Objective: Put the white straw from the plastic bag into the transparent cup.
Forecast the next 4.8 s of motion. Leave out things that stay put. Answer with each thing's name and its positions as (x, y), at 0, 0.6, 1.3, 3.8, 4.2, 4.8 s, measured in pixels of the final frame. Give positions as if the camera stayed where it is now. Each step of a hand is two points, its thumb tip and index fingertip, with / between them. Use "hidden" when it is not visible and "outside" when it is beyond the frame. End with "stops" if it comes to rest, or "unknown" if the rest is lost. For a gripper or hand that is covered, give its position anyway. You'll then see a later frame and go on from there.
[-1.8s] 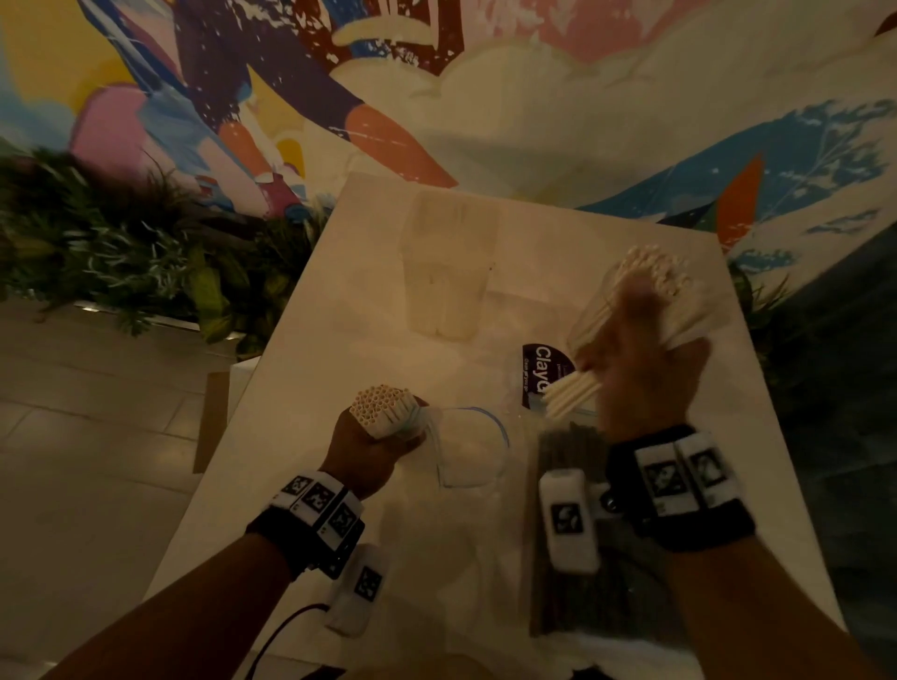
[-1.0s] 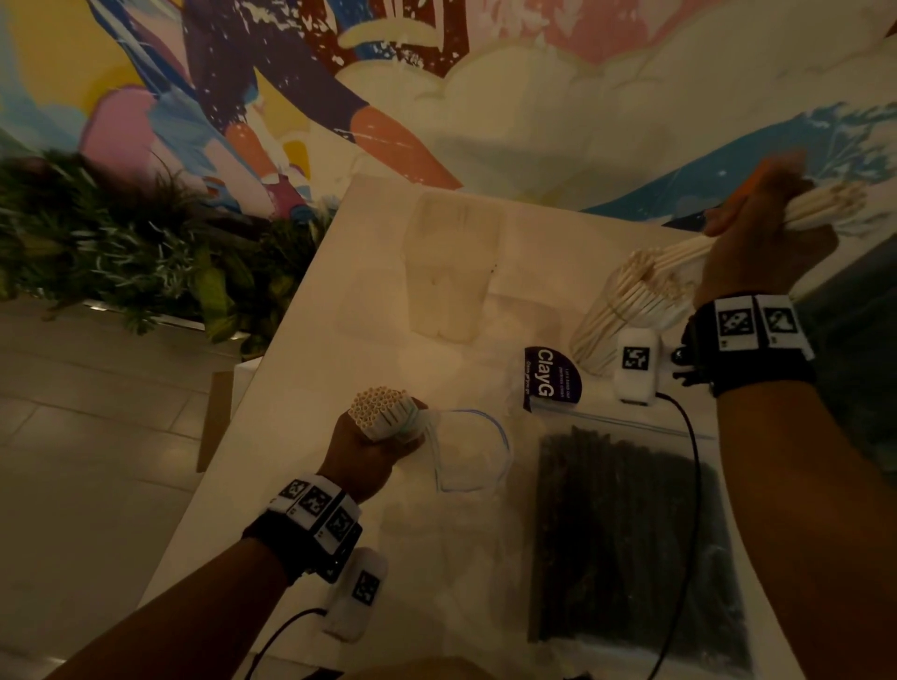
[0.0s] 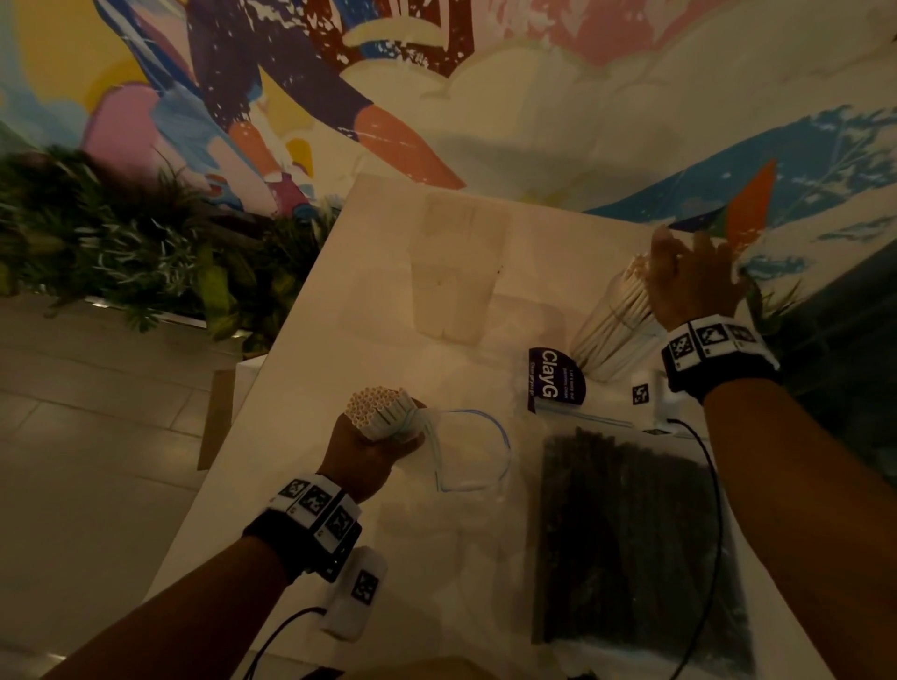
small bunch of white straws: hidden hidden (430, 399) hidden (756, 232) (757, 230)
right hand: (663, 233)/(674, 239) (642, 251)/(667, 240) (411, 408)/(404, 392) unknown

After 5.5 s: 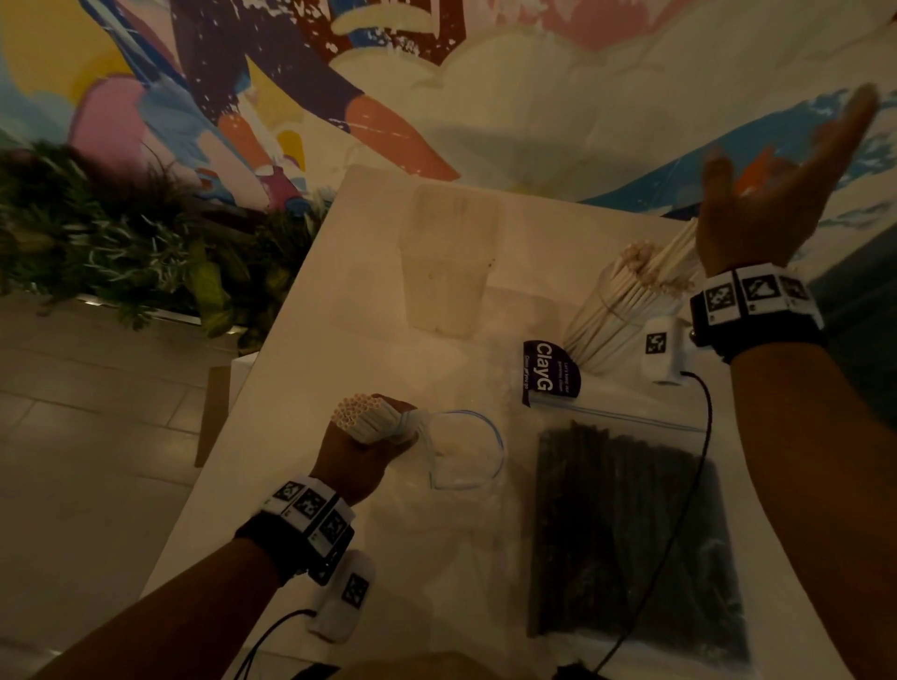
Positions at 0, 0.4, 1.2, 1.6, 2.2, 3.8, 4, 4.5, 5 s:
bundle of white straws: (367, 418) (367, 418) (375, 421) (390, 422) (384, 422) hidden (382, 423) stops
small bunch of white straws: hidden hidden hidden hidden (501, 409) hidden (749, 215) (761, 219) (757, 226)
right hand: (730, 147)/(852, 114) (635, 224)/(665, 209) (467, 375)/(460, 357) (418, 445)/(405, 384) (481, 397)/(483, 388) unknown

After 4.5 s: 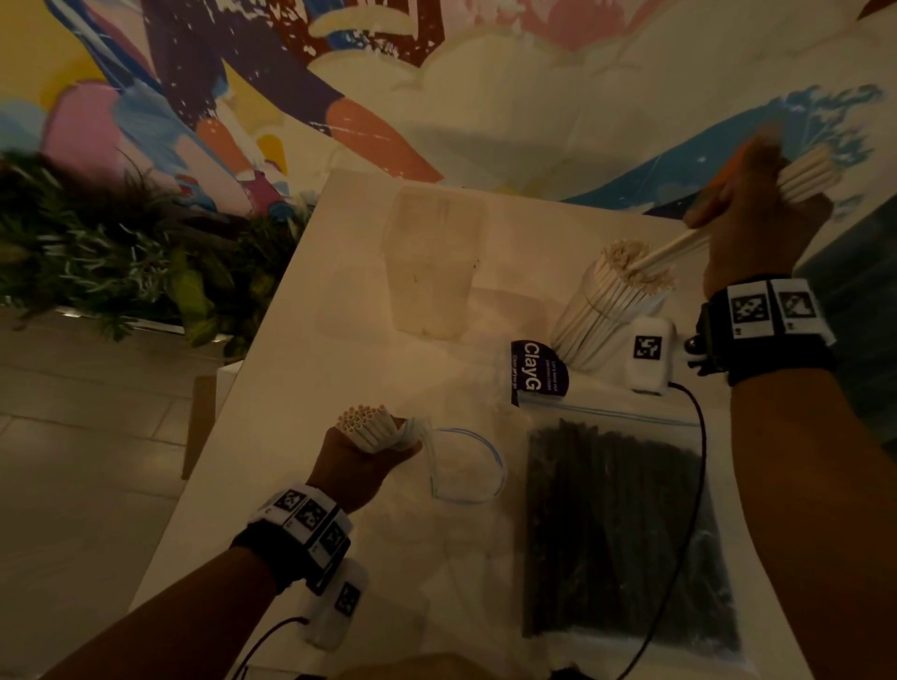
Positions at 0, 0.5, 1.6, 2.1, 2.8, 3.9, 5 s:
bundle of white straws: (369, 428) (368, 428) (368, 428) (367, 429) (371, 429) (387, 425) (358, 435)
small bunch of white straws: (736, 216) (732, 222) (721, 221) (708, 232) hidden hidden hidden
small bunch of white straws: hidden hidden hidden hidden hidden (420, 403) (487, 423)
left hand: (411, 441)/(412, 423) (411, 441)/(413, 424) (411, 441)/(413, 425) (413, 441)/(418, 431) (412, 444)/(415, 427) (424, 439)/(422, 425) (408, 440)/(408, 447)
right hand: (763, 125)/(717, 197) (769, 128)/(720, 182) (734, 146)/(697, 192) (683, 180)/(762, 171) (595, 239)/(629, 226) (404, 448)/(399, 378) (466, 437)/(454, 443)

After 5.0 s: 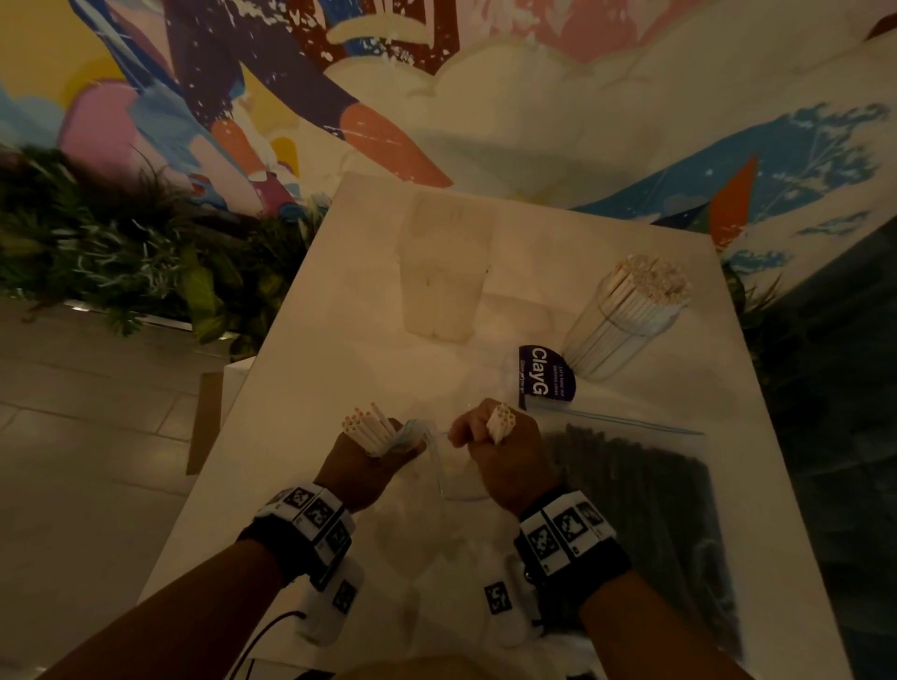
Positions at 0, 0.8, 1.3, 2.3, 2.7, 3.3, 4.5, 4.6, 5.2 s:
clear zip bag with blue seal: (436, 470) (444, 474) (444, 473) (444, 473) (443, 473) (444, 473) (444, 485) (434, 512) (441, 480)
bundle of white straws: (371, 432) (378, 432) (376, 434) (374, 433) (371, 433) (374, 432) (386, 427) (391, 427) (496, 387)
small bunch of white straws: (499, 423) (702, 303) (738, 250) (765, 209) (723, 238) (678, 223) hidden hidden hidden
left hand: (420, 439)/(421, 445) (426, 441)/(427, 446) (432, 438)/(413, 458) (427, 437)/(416, 455) (427, 441)/(417, 452) (427, 441)/(421, 451) (431, 438)/(424, 455) (437, 458)/(429, 442) (434, 473)/(422, 437)
right hand: (477, 437)/(467, 442) (660, 268)/(663, 260) (715, 217)/(709, 214) (751, 161)/(739, 150) (700, 208)/(681, 216) (675, 208)/(697, 182) (416, 441)/(441, 343) (369, 485)/(401, 363) (468, 375)/(459, 383)

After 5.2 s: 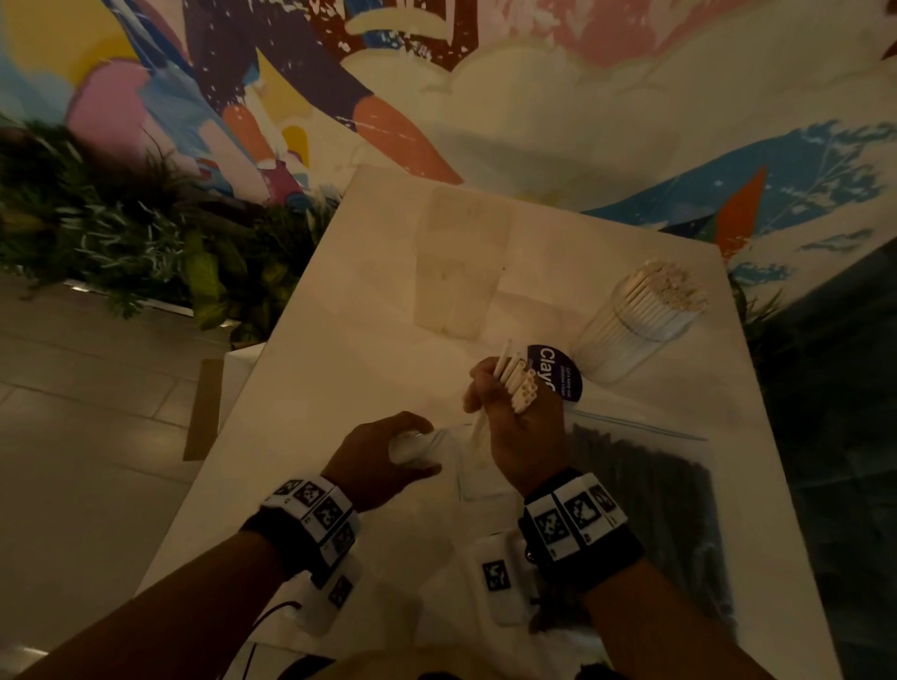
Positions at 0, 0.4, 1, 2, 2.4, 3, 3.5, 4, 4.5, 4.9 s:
clear zip bag with blue seal: (448, 474) (434, 482) (447, 420) (432, 425) (449, 470) (415, 500) (402, 511) (425, 528) (428, 499) (399, 505)
bundle of white straws: (512, 384) (509, 431) (466, 409) (591, 454) (546, 465) (610, 456) (528, 453) (588, 456) (591, 456) (568, 490)
left hand: (443, 467)/(431, 431) (429, 489)/(417, 419) (431, 430)/(449, 362) (336, 360)/(306, 367) (406, 458)/(379, 507) (313, 495)/(331, 449) (301, 508)/(317, 460) (323, 555)/(325, 501) (330, 376)/(318, 391) (315, 390)/(298, 437)
right hand: (484, 371)/(475, 379) (476, 430)/(474, 434) (423, 466)/(445, 390) (540, 448)/(553, 461) (506, 458)/(513, 476) (561, 422)/(575, 465) (481, 453)/(515, 511) (543, 458)/(547, 474) (546, 462)/(556, 478) (509, 485)/(534, 516)

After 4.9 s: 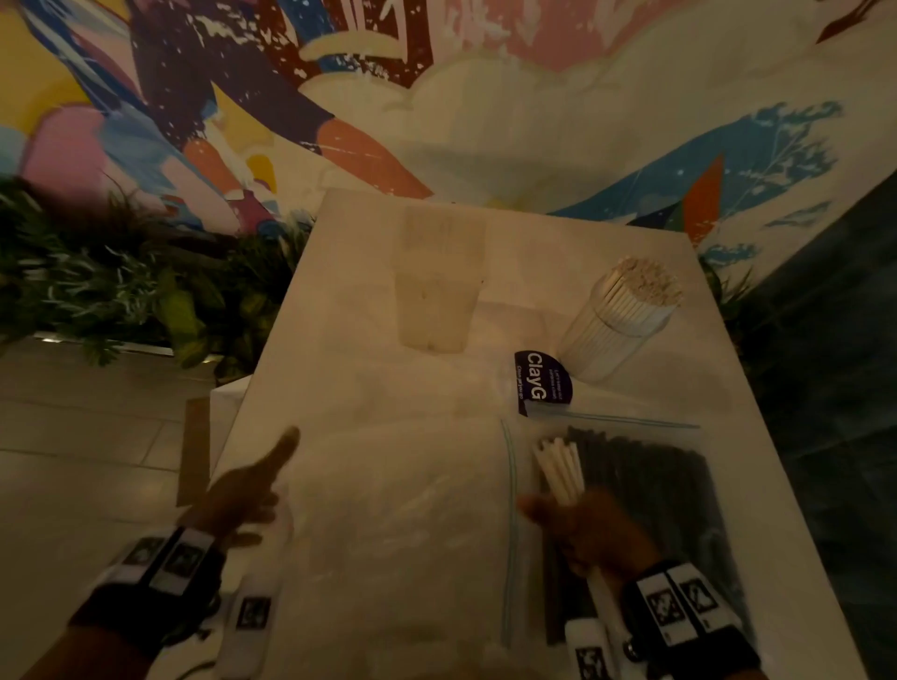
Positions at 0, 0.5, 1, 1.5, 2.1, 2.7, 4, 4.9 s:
clear zip bag with blue seal: (404, 533) (427, 509) stops
bundle of white straws: (570, 498) (556, 514) (757, 347) (776, 211) (794, 208) (776, 222) (638, 283) hidden
left hand: (305, 426)/(293, 475) (368, 487)/(345, 435) (489, 390)/(479, 337) (665, 343)/(605, 252) (659, 333)/(615, 262) (658, 336)/(614, 268) (658, 334)/(609, 263) (656, 337)/(621, 268)
right hand: (511, 500)/(539, 527) (512, 529)/(531, 539) (712, 292)/(691, 342) (747, 168)/(709, 218) (757, 177)/(730, 214) (756, 192)/(743, 221) (673, 213)/(712, 189) (620, 268)/(613, 246)

